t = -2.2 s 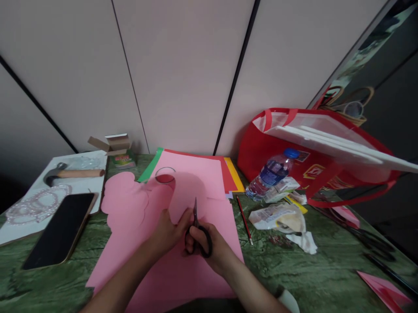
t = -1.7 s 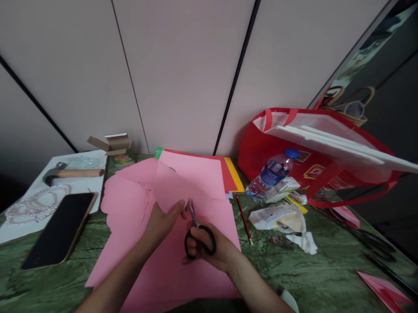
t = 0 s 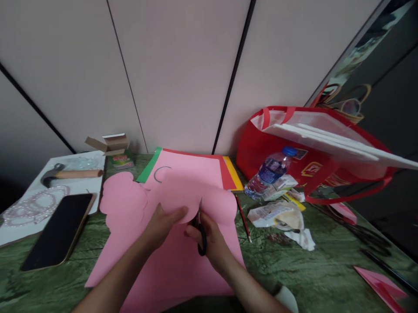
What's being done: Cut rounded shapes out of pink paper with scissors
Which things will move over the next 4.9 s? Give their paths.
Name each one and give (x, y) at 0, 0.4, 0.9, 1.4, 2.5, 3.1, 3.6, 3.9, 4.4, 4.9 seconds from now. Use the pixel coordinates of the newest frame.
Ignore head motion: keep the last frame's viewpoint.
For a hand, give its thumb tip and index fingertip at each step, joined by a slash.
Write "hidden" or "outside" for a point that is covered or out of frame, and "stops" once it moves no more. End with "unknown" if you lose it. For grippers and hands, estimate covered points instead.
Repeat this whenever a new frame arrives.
left hand: (186, 207)/(187, 198) (186, 206)/(188, 198) (187, 206)/(184, 196) (187, 206)/(184, 196) (187, 207)/(187, 202) (189, 206)/(187, 208) (191, 208)/(189, 202) (190, 209)/(186, 199) (190, 209)/(190, 213) (188, 208)/(188, 207)
right hand: (185, 228)/(187, 223) (186, 227)/(187, 224) (189, 227)/(194, 226) stops

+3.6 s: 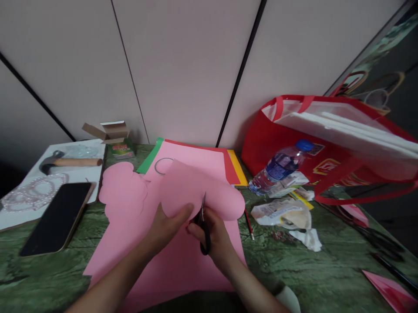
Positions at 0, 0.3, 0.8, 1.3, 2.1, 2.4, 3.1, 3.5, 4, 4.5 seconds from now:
left hand: (191, 203)/(189, 196) (190, 203)/(187, 192) (190, 203)/(190, 207) (188, 202)/(188, 201) (185, 199)/(182, 204) (189, 201)/(187, 208) (190, 205)/(185, 191) (191, 205)/(188, 194) (189, 205)/(185, 198) (189, 205)/(187, 198)

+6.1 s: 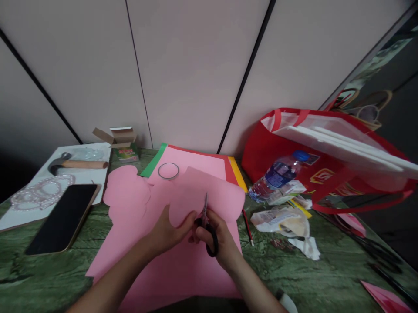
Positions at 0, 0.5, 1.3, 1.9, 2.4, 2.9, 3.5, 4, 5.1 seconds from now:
left hand: (194, 212)/(197, 213) (192, 209)/(192, 205) (192, 210)/(192, 205) (192, 210)/(191, 211) (191, 209)/(188, 209) (188, 208)/(187, 208) (193, 207)/(189, 200) (192, 208)/(189, 200) (191, 207)/(190, 203)
right hand: (195, 230)/(195, 219) (193, 231)/(196, 226) stops

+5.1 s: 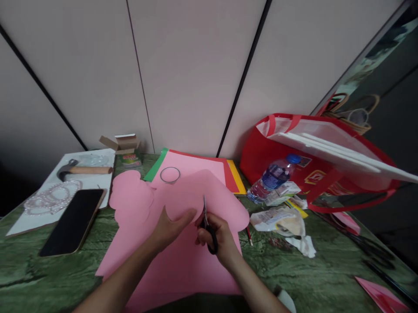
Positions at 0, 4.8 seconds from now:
black-handled scissors: (207, 227) (203, 248)
pink paper sheet with rounded edge: (204, 198) (184, 177)
left hand: (193, 208)/(192, 205) (178, 191)/(179, 186)
right hand: (195, 230)/(198, 228) (201, 269)/(191, 250)

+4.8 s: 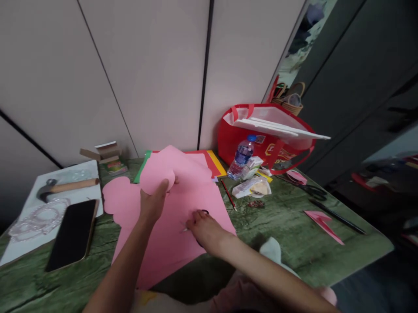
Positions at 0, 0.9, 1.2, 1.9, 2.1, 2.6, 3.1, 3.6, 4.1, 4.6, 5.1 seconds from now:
black-handled scissors: (199, 223) (190, 205) (180, 201) (194, 193) (194, 194) (196, 194) (196, 195) stops
pink paper sheet with rounded edge: (171, 169) (174, 168) (175, 168) (186, 175) (187, 175) (188, 176) (189, 177) (189, 178) stops
right hand: (199, 238)/(189, 227) (194, 212)/(183, 196) (172, 204)/(167, 201) (185, 196)/(185, 197) (186, 196)/(187, 197) (188, 196)/(186, 198) (188, 198)/(188, 202) (188, 199)/(189, 202) (188, 200)/(190, 203) stops

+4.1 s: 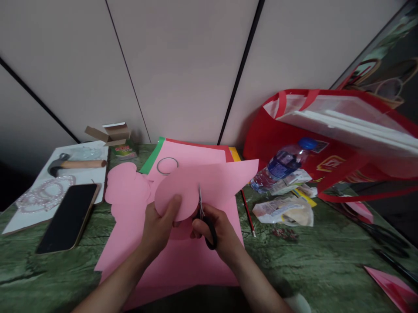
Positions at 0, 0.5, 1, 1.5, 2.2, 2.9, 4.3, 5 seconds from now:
black-handled scissors: (204, 218) (204, 219) (203, 219) (203, 219) (204, 221) (199, 232) (203, 238) (202, 236)
pink paper sheet with rounded edge: (199, 187) (198, 189) (198, 189) (198, 190) (197, 191) (190, 193) (190, 197) (190, 197)
left hand: (181, 196)/(175, 219) (180, 197)/(175, 218) (177, 196)/(173, 214) (176, 195)/(172, 211) (173, 193)/(169, 207) (181, 206)/(178, 226) (183, 212)/(180, 231) (182, 211)/(177, 230)
right hand: (191, 222)/(194, 223) (190, 223)/(194, 222) (189, 225)/(195, 224) (189, 226)/(194, 224) (188, 226)/(194, 227) (181, 240)/(188, 233) (183, 250)/(192, 237) (183, 247)/(192, 237)

